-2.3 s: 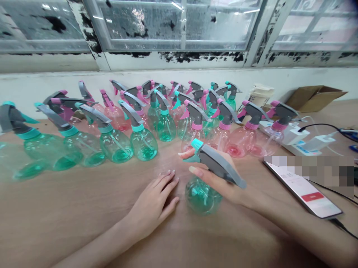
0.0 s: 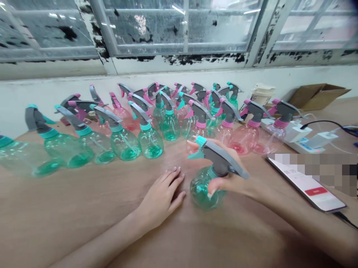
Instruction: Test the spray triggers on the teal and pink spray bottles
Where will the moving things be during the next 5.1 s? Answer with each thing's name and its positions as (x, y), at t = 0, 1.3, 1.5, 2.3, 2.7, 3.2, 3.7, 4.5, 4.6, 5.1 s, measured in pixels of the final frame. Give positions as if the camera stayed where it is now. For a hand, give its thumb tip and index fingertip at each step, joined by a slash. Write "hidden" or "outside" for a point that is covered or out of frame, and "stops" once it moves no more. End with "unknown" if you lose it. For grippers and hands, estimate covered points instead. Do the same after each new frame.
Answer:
teal spray bottle: (210, 179) (176, 140) (176, 140) (174, 135) stops
pale pink spray bottle: (197, 130) (197, 130) (197, 130) (198, 137) (212, 179) (228, 208) (234, 192) (242, 182) (247, 182) (256, 183)
left hand: (184, 192)/(185, 176) (175, 198)/(180, 185) (175, 197)/(180, 184) (174, 196)/(179, 182) (182, 208)/(180, 179) (230, 246)/(216, 187) (222, 224)/(212, 178) (182, 193)/(182, 175) stops
right hand: (198, 195)/(195, 143) (169, 144)/(178, 129) (169, 143)/(178, 127) (192, 135)/(204, 128) (214, 188)/(230, 187) (228, 228)/(221, 182) (229, 172)/(227, 169) (236, 164)/(242, 168) (242, 163)/(244, 165) (244, 162)/(246, 167)

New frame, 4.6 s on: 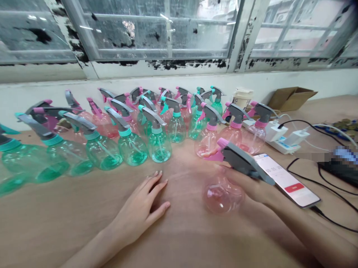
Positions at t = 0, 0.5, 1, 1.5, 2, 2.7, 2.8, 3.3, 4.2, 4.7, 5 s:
pale pink spray bottle: (225, 188) (233, 188) (231, 188) (230, 193) (230, 195) (230, 195) (229, 194) (229, 195) (229, 191) (214, 188) (208, 186)
right hand: (220, 168)/(223, 170) (221, 167)/(225, 172) (218, 169)/(216, 164) (215, 172)/(225, 178) (216, 176)/(244, 187) (217, 173)/(219, 176) (216, 174)/(215, 171) (216, 174)/(217, 175) (216, 174)/(228, 184) (199, 168)/(203, 172) (191, 170)/(194, 169)

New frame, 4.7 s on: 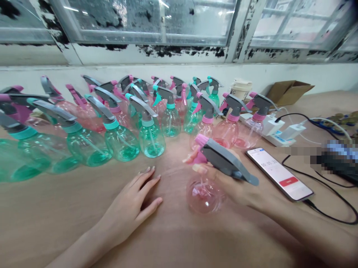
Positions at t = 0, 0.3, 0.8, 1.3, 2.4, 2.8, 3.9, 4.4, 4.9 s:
pale pink spray bottle: (208, 187) (201, 185) (203, 186) (177, 141) (173, 132) stops
pale pink spray bottle: (204, 129) (204, 129) (204, 129) (204, 129) (202, 134) (215, 162) (175, 173) (170, 175) (173, 176)
right hand: (191, 165)/(196, 169) (182, 168)/(186, 165) (195, 179)/(204, 178) (169, 130)/(180, 132) (201, 135)/(208, 125) (214, 164)/(223, 133) (178, 153)/(167, 144) (164, 150)/(169, 150) (173, 153)/(166, 148)

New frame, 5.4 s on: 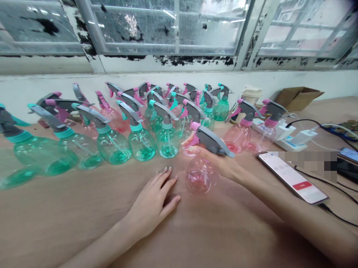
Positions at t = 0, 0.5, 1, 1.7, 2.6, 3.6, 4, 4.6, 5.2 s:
pale pink spray bottle: (203, 170) (204, 171) (204, 172) (204, 175) (204, 176) (205, 176) (205, 178) (194, 190) (219, 151)
right hand: (189, 149)/(190, 148) (193, 146)/(194, 149) (190, 152)/(184, 148) (195, 150)/(190, 155) (194, 149)/(203, 159) (194, 151)/(195, 156) (193, 156)/(193, 150) (203, 182)/(207, 164) (222, 145)/(231, 139)

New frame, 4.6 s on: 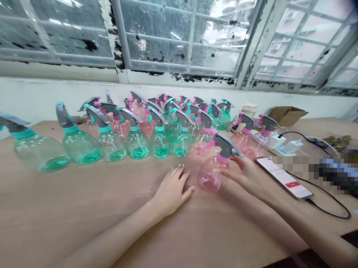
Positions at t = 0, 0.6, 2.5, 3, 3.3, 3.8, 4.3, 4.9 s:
pale pink spray bottle: (215, 169) (227, 149) (225, 134) stops
round deeper pink spray bottle: (242, 141) (242, 141) (243, 178) (233, 174) (226, 171) (224, 166) stops
right hand: (217, 169)/(218, 158) (229, 145)/(235, 142) (237, 187)/(247, 165) unknown

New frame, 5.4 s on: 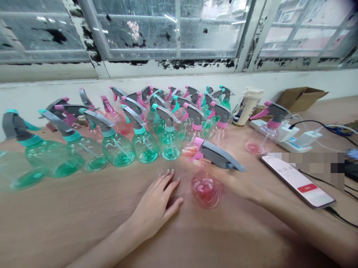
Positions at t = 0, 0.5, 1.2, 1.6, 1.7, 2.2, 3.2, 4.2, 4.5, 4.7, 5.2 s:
round deeper pink spray bottle: (209, 182) (209, 182) (209, 182) (209, 182) (209, 182) (211, 183) (212, 181) (212, 186) (215, 184) (237, 173) (248, 141)
right hand: (196, 163)/(191, 159) (193, 161)/(201, 167) (195, 162)/(189, 157) (195, 161)/(190, 159) (195, 160)/(195, 162) (198, 158)/(202, 168) (198, 157)/(205, 167) (201, 172)/(205, 149) (221, 180)/(223, 166) (239, 167)/(242, 157) (248, 133)/(253, 132)

